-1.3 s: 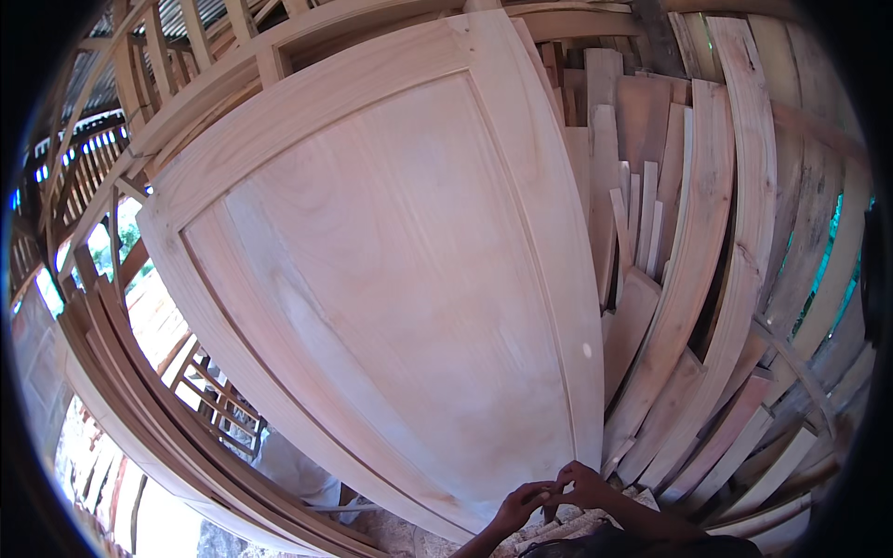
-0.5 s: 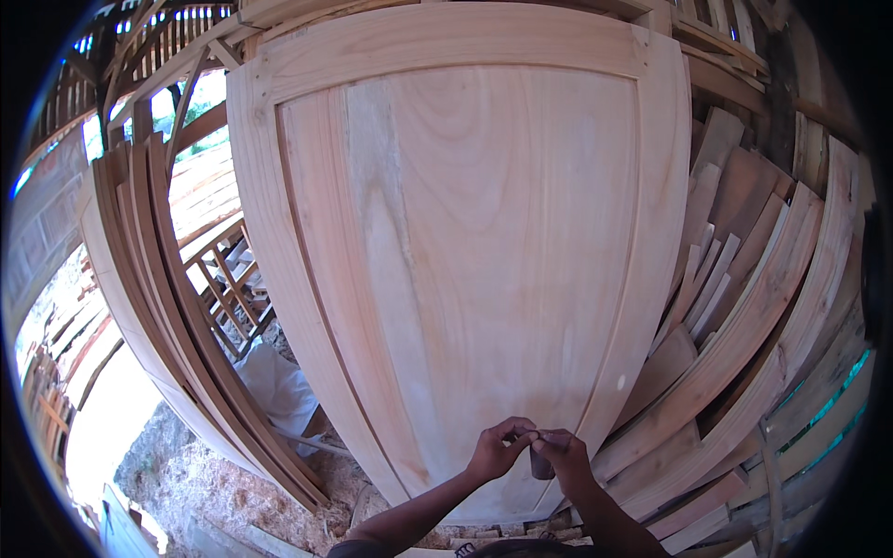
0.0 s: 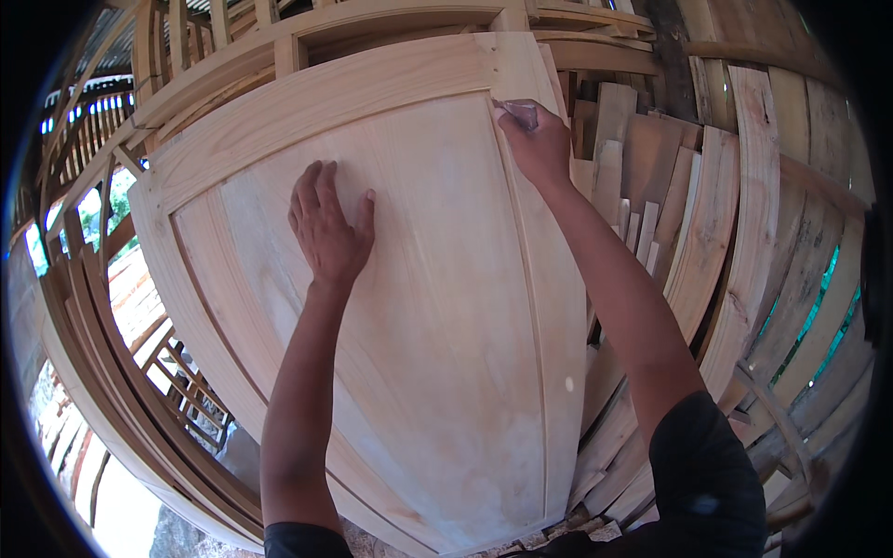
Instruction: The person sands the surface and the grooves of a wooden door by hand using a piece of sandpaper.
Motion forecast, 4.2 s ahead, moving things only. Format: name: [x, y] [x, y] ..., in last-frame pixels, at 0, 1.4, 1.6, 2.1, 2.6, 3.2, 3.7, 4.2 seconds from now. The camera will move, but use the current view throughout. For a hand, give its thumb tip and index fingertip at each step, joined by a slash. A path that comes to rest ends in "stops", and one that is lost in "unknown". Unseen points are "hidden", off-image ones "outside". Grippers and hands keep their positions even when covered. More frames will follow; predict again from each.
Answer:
folded piece of sandpaper: [519, 114] [529, 99] [505, 115] [525, 108] [506, 160] [507, 170] [519, 239] [559, 464]
left hand: [364, 192]/[334, 163] [355, 156]/[328, 131] [351, 159]/[323, 134] [351, 159]/[323, 133] [348, 161]/[320, 135] [349, 157]/[317, 133] [352, 154]/[317, 129] [345, 151]/[304, 121]
right hand: [501, 113]/[504, 110] [506, 87]/[514, 88] [492, 103]/[500, 104] [512, 94]/[514, 93] [501, 161]/[501, 154] [504, 184]/[505, 174] [518, 253]/[517, 239] [554, 460]/[553, 453]

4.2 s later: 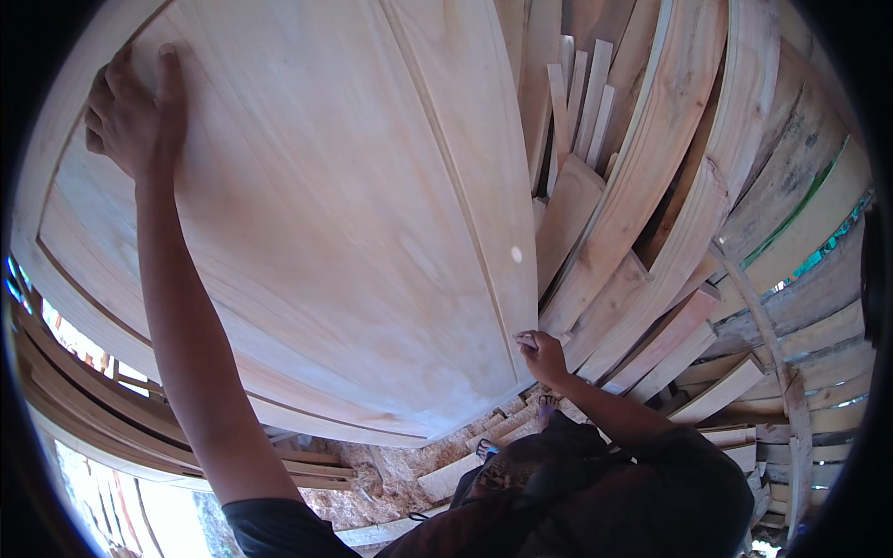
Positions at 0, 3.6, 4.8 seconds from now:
folded piece of sandpaper: [526, 340] [520, 392] outside
left hand: [168, 47]/[119, 43] [156, 49]/[104, 49] [159, 192]/[118, 178]
right hand: [519, 336]/[518, 329] [517, 390]/[520, 389] outside

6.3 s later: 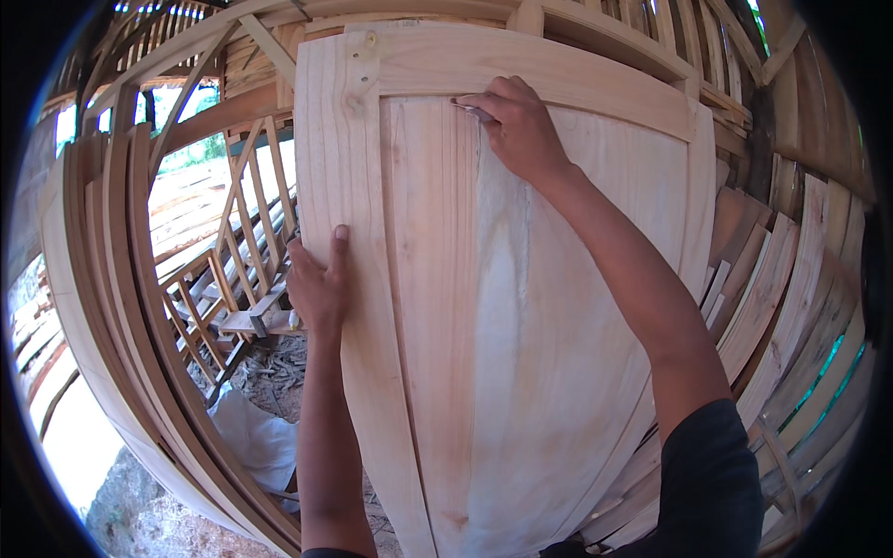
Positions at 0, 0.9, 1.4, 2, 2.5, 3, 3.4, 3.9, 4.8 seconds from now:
folded piece of sandpaper: [476, 109] [482, 102] [465, 103] [471, 102] [508, 110] [451, 92] [379, 68] [383, 42] [406, 43]
left hand: [341, 230]/[309, 246] [353, 229]/[320, 242] [352, 231]/[318, 242] [352, 233]/[318, 241] [345, 233]/[316, 246] [345, 234]/[316, 244] [352, 235]/[325, 242] stops
right hand: [493, 117]/[474, 107] [491, 105]/[473, 94] [467, 111]/[444, 96] [473, 107]/[456, 96] [509, 118]/[491, 101] [457, 92]/[448, 75] [383, 76]/[378, 60] [382, 66]/[380, 47] [402, 61]/[395, 39]

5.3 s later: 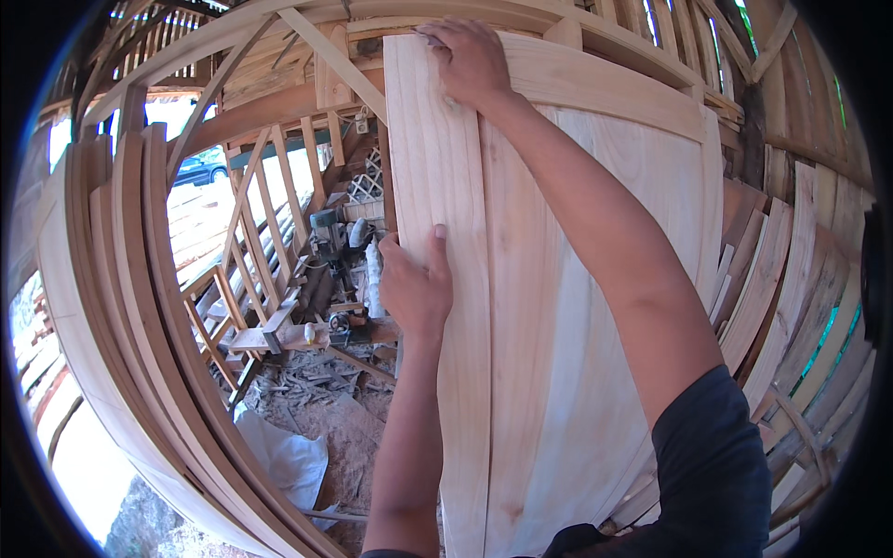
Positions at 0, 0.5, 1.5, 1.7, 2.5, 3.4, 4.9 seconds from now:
folded piece of sandpaper: [434, 42] [446, 48] [495, 142] [501, 152] [512, 200] [496, 207] [500, 191]
right hand: [434, 41]/[423, 29] [445, 67]/[435, 51] [483, 144]/[494, 140] [490, 158]/[505, 157] [497, 212]/[507, 199] [498, 197]/[493, 197] [504, 193]/[493, 196]

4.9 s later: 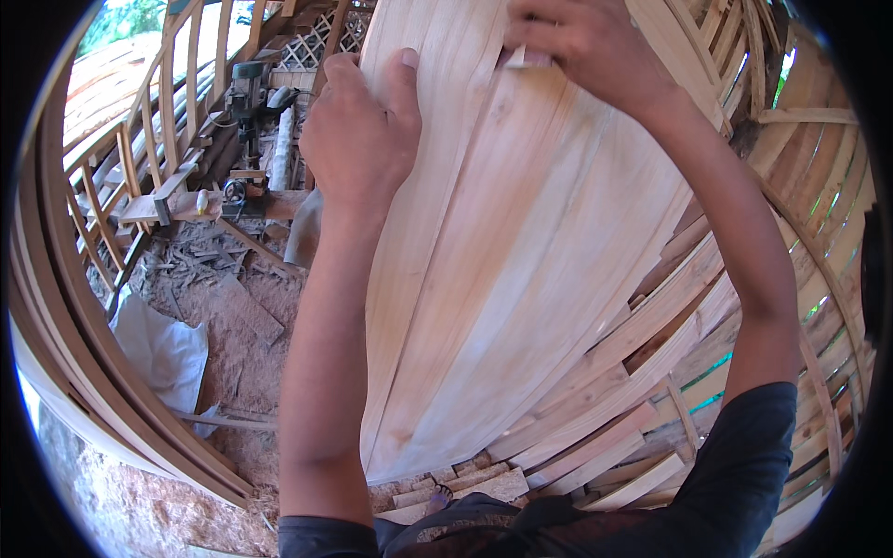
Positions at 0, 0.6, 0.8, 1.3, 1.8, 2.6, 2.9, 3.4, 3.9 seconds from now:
folded piece of sandpaper: [523, 56] [533, 43] [461, 219] [502, 260] [475, 170] [417, 324] [428, 291] [396, 392] [410, 480]
left hand: [410, 60]/[353, 71] [409, 61]/[353, 68] [407, 59]/[350, 66] [401, 62]/[342, 72] [397, 54]/[339, 72] [395, 51]/[328, 64] [394, 52]/[335, 68] [422, 41]/[368, 10] [370, 33]/[305, 53]
right hand: [526, 61]/[513, 58] [532, 53]/[521, 44] [470, 223]/[472, 217] [477, 271]/[481, 261] [465, 167]/[475, 159] [409, 316]/[419, 312] [423, 277]/[435, 274] [386, 386]/[395, 380] [403, 486]/[408, 482]

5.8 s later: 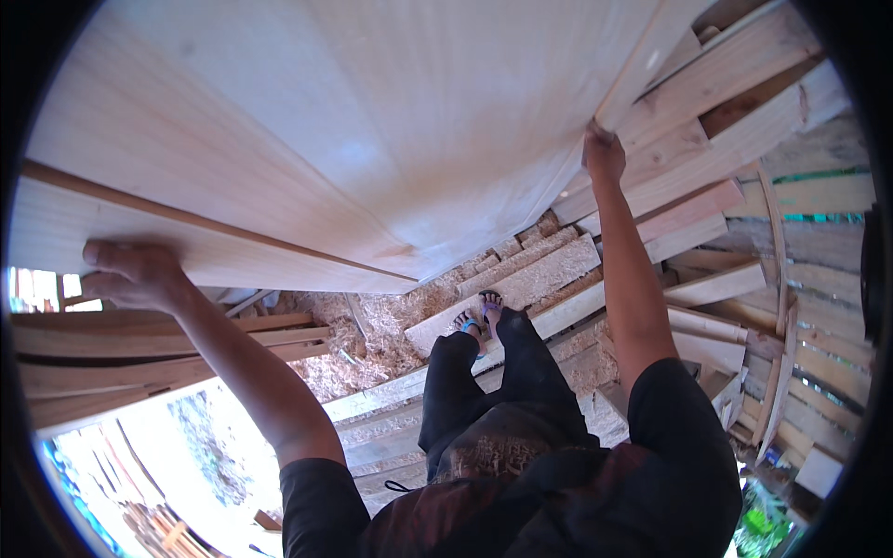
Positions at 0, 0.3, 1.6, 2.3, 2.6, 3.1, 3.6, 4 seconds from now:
folded piece of sandpaper: [594, 133] [518, 287] [396, 271] [376, 255] [396, 267] [393, 260] [386, 260] [382, 257]
left hand: [87, 246]/[98, 261] [89, 257]/[94, 272] [342, 282]/[320, 263] [341, 269]/[324, 254] stops
right hand: [587, 132]/[595, 133] [513, 276]/[514, 271] [386, 268]/[389, 266] [371, 257]/[374, 254] [388, 264]/[392, 262] [384, 255]/[389, 255] [382, 262]/[384, 257] [379, 254]/[380, 253]

